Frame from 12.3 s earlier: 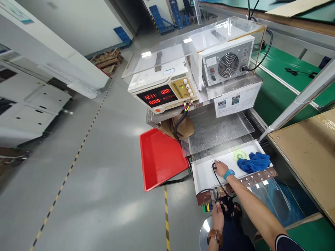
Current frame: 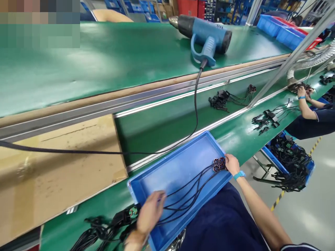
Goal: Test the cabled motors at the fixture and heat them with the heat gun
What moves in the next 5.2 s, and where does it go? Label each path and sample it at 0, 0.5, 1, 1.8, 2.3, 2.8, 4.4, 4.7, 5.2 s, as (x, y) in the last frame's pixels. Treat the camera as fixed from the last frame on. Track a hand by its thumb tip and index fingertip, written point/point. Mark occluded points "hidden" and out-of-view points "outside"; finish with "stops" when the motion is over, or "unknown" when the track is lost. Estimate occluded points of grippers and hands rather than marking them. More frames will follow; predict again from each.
bunch of cabled motors: (229, 99) (229, 99) (229, 99) (229, 99) (229, 99) (221, 99) (216, 105) (219, 101) (215, 110)
left hand: (164, 197)/(165, 195) (209, 178)/(209, 177) (210, 171)/(211, 173) (210, 164)/(209, 162) unknown
right hand: (225, 158)/(222, 155) (230, 165)/(227, 158) (214, 173)/(215, 173) (229, 166)/(225, 159) (230, 131)/(226, 129) (237, 98)/(239, 93) (227, 100)/(228, 96) (230, 105)/(229, 104) (223, 111)/(220, 106)

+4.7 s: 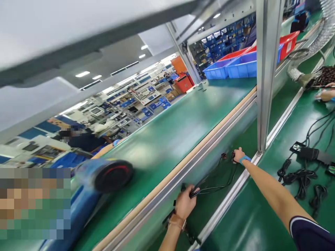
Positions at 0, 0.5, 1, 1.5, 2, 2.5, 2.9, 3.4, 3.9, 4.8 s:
bunch of cabled motors: (204, 189) (201, 213) (197, 219) (194, 233) (191, 242) (202, 236) (212, 230) (210, 231) outside outside
left hand: (196, 190)/(195, 194) (186, 222)/(188, 224) (183, 236)/(188, 235) (175, 250)/(179, 250) unknown
right hand: (236, 159)/(235, 155) (230, 173)/(223, 167) (227, 177)/(216, 168) (221, 181)/(216, 174) (222, 187)/(214, 180) (224, 187)/(218, 178) (229, 191)/(220, 187) (221, 200)/(213, 198) (215, 208)/(210, 207) (248, 222)/(241, 212)

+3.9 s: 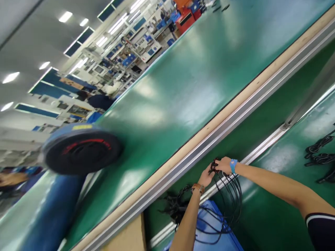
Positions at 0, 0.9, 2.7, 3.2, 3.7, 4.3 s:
bunch of cabled motors: (209, 206) (219, 222) (197, 243) outside outside outside
left hand: (214, 172)/(214, 164) (213, 222)/(213, 205) (176, 243)/(177, 242) outside outside outside
right hand: (223, 172)/(218, 170) (259, 192)/(253, 183) unknown

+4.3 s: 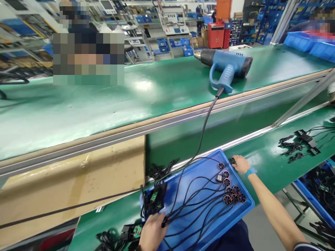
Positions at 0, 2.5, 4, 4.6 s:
bunch of cabled motors: (191, 227) (191, 227) (191, 227) (166, 250)
bunch of cabled motors: (183, 202) (160, 209) (180, 196) (180, 196)
left hand: (164, 221)/(165, 221) (158, 211)/(156, 211) (215, 181)/(214, 181) (219, 187)/(219, 190)
right hand: (233, 164)/(231, 159) (149, 191)/(151, 193) (239, 172)/(234, 170) (239, 195)/(234, 189)

